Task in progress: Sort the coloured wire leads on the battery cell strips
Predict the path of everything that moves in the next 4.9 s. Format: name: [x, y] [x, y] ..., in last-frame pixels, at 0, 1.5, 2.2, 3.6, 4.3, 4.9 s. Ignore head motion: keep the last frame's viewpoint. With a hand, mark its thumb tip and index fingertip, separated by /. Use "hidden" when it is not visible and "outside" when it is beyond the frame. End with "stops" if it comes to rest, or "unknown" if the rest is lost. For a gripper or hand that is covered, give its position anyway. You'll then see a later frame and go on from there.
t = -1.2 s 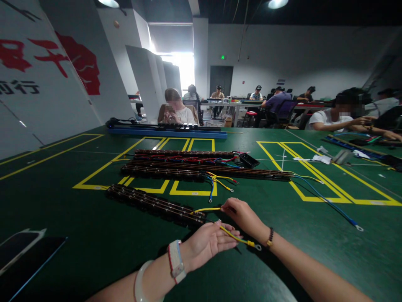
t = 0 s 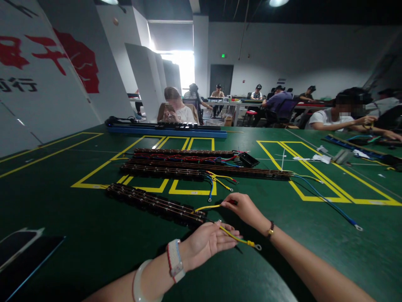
left hand: [222, 222]/[232, 228] [223, 223]/[217, 235] [223, 220]/[218, 241] [218, 213]/[227, 222] [220, 214]/[225, 223] [217, 219]/[215, 231]
right hand: [222, 204]/[223, 207] [226, 207]/[223, 206] [222, 217]/[219, 213] [231, 205]/[224, 206] [233, 205]/[225, 200] [229, 207]/[222, 203]

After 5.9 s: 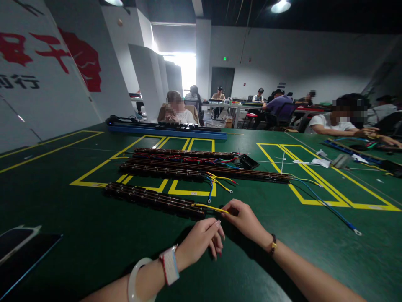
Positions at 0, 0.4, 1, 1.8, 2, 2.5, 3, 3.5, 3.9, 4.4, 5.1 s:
left hand: [223, 222]/[223, 237] [215, 213]/[221, 218] [215, 214]/[221, 219] [216, 217]/[222, 224] [216, 218]/[222, 223] [217, 218]/[220, 222] [216, 219]/[220, 221] [217, 221]/[219, 220] [217, 217]/[221, 222] [216, 219]/[219, 222] [216, 215]/[219, 227]
right hand: [224, 213]/[223, 214] [220, 225]/[216, 224] [224, 222]/[222, 224] [222, 205]/[221, 207] [221, 200]/[220, 203] [213, 206]/[211, 205] [209, 211]/[206, 213] [210, 210]/[209, 217] [208, 207]/[205, 206] [209, 214]/[206, 211] [223, 211]/[216, 210]

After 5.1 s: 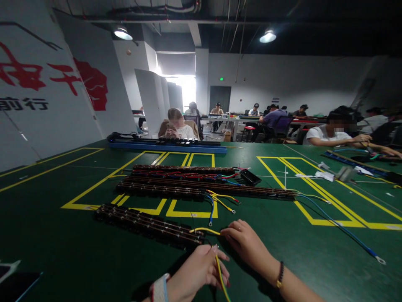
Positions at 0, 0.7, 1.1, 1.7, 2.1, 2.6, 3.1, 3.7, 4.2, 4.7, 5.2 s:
left hand: [220, 243]/[223, 257] [221, 260]/[220, 275] unknown
right hand: [227, 236]/[219, 235] [221, 249]/[217, 229] [223, 251]/[222, 243] [226, 244]/[220, 241] [218, 256]/[211, 244] [222, 260]/[220, 257] [233, 240]/[224, 237] [228, 242]/[220, 237] [228, 238]/[219, 232] [227, 239]/[218, 232] [220, 253]/[216, 222]

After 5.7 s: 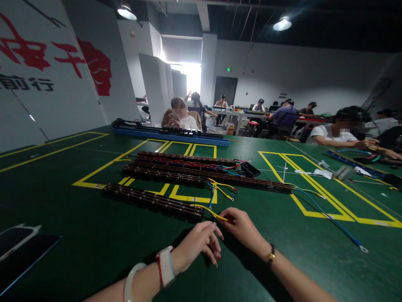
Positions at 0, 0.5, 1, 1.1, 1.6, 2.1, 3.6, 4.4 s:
left hand: [217, 223]/[221, 236] [215, 219]/[219, 226] [214, 218]/[217, 226] [213, 216]/[218, 226] [211, 216]/[217, 229] [212, 218]/[216, 230] [220, 233]/[214, 253] [213, 218]/[218, 225]
right hand: [222, 222]/[219, 221] [221, 229]/[213, 226] [218, 236]/[215, 231] [223, 232]/[219, 234] [226, 218]/[218, 214] [225, 218]/[218, 213] [220, 224]/[216, 220] [217, 238]/[209, 229]

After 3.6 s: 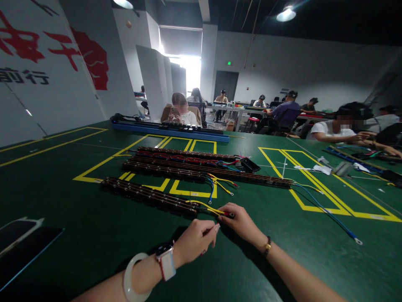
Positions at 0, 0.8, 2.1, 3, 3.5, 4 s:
left hand: [219, 226]/[213, 244] [213, 212]/[218, 218] [210, 210]/[214, 218] [213, 220]/[207, 233] [212, 216]/[206, 232] [214, 215]/[208, 231]
right hand: [219, 217]/[215, 214] [216, 230]/[209, 222] [224, 216]/[217, 211] [221, 219]/[215, 206] [220, 230]/[213, 207] [218, 218]/[216, 212]

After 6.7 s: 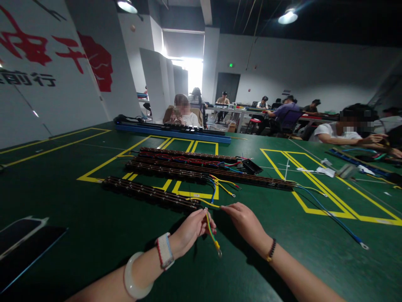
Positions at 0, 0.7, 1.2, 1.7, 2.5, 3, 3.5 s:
short dark battery cell strip with yellow wire leads: [151, 194] [153, 194] [151, 196] [152, 196] [162, 180] stops
left hand: [208, 210]/[210, 219] [218, 215]/[214, 227] [222, 228]/[215, 242] [222, 242]/[211, 255] [222, 240]/[216, 253] [183, 195]/[182, 178] [170, 191]/[173, 173]
right hand: [229, 213]/[220, 209] [225, 218]/[218, 216] [226, 216]/[218, 212] [194, 222]/[196, 204] [199, 176]/[203, 168] [190, 165]/[194, 160] [193, 166]/[197, 162]

